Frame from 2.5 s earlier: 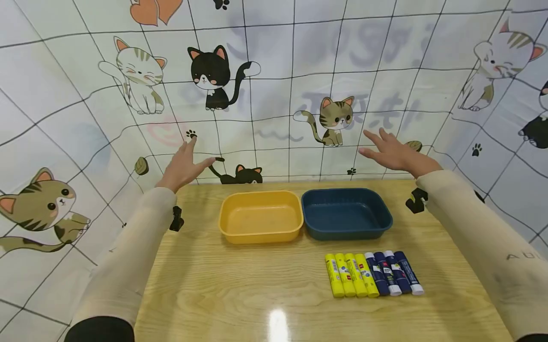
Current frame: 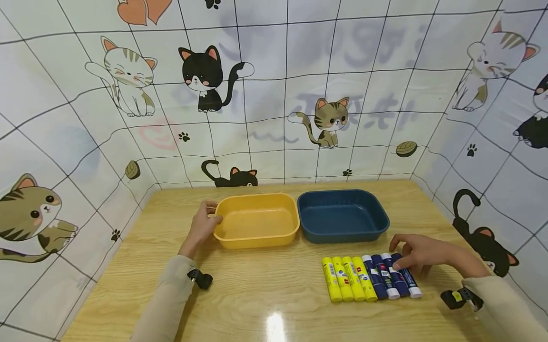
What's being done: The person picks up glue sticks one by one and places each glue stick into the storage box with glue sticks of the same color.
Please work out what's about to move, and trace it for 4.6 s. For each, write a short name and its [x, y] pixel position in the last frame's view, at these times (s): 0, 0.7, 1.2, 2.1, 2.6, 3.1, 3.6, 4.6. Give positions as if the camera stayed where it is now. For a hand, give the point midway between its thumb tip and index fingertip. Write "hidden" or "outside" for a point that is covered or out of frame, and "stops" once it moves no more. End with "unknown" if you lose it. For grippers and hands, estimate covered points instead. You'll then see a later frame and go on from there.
blue glue stick: [408, 276] [409, 276] [409, 267] [407, 230] [392, 211] [379, 202] [372, 198] [365, 209]
right hand: [396, 258] [398, 262] [403, 257] [400, 222] [385, 202] [373, 193] [366, 191] [358, 201]

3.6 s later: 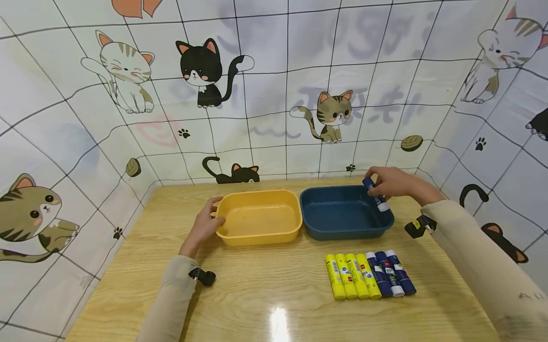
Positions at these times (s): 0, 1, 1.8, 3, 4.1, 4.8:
blue glue stick: [376, 195] [369, 206] [369, 212] stops
right hand: [370, 187] [362, 198] [362, 204] [368, 196] [393, 225] [398, 251]

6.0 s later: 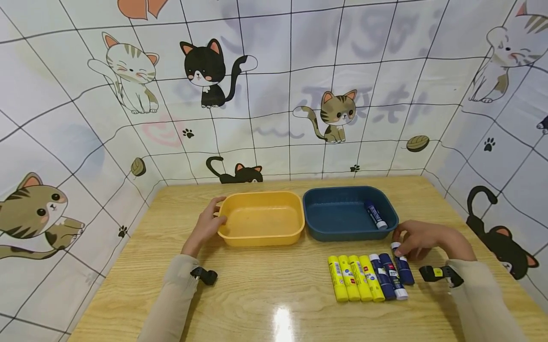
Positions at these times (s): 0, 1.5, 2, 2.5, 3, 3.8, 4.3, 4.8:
blue glue stick: [402, 263] [412, 241] [416, 230] [416, 221] [409, 216] [390, 200] [376, 193] [367, 201]
right hand: [399, 248] [408, 230] [412, 221] [412, 211] [406, 206] [385, 191] [371, 190] [366, 195]

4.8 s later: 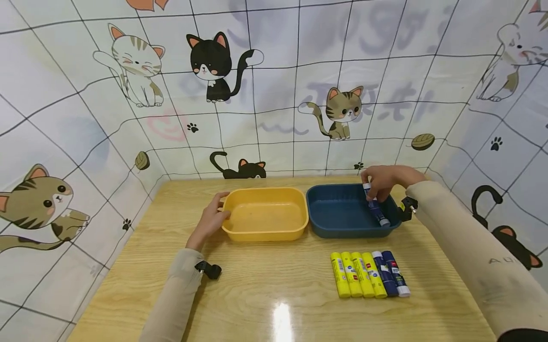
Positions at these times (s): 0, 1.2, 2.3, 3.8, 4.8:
blue glue stick: [372, 199] [371, 211] stops
right hand: [371, 193] [368, 204] [367, 202] [392, 241] [404, 257]

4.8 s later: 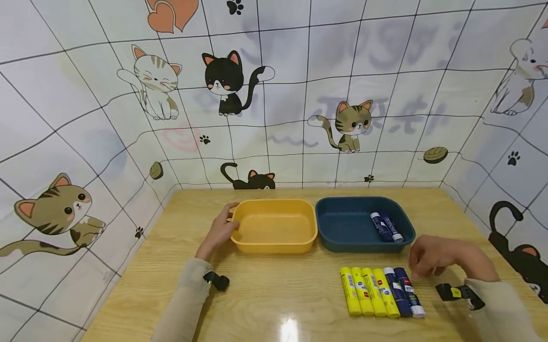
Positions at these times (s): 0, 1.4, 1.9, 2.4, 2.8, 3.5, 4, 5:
blue glue stick: [409, 292] [411, 292] [424, 291] [423, 282] [424, 277] [430, 259] [431, 249] [430, 232]
right hand: [417, 273] [414, 277] [422, 274] [417, 267] [416, 265] [423, 248] [424, 239] [427, 222]

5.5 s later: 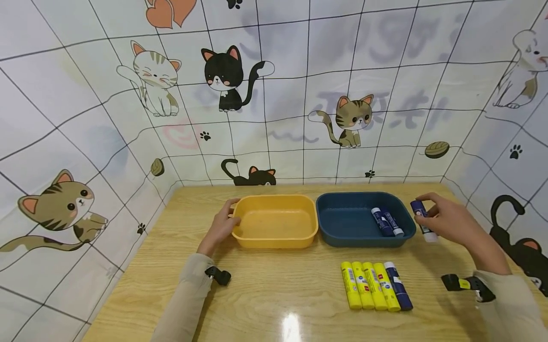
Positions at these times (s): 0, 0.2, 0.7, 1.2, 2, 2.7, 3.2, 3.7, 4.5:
blue glue stick: [424, 220] [422, 217] [412, 208] [399, 202] [375, 205] [373, 218] [374, 221] stops
right hand: [420, 208] [417, 206] [406, 197] [392, 192] [371, 197] [368, 207] [368, 211] stops

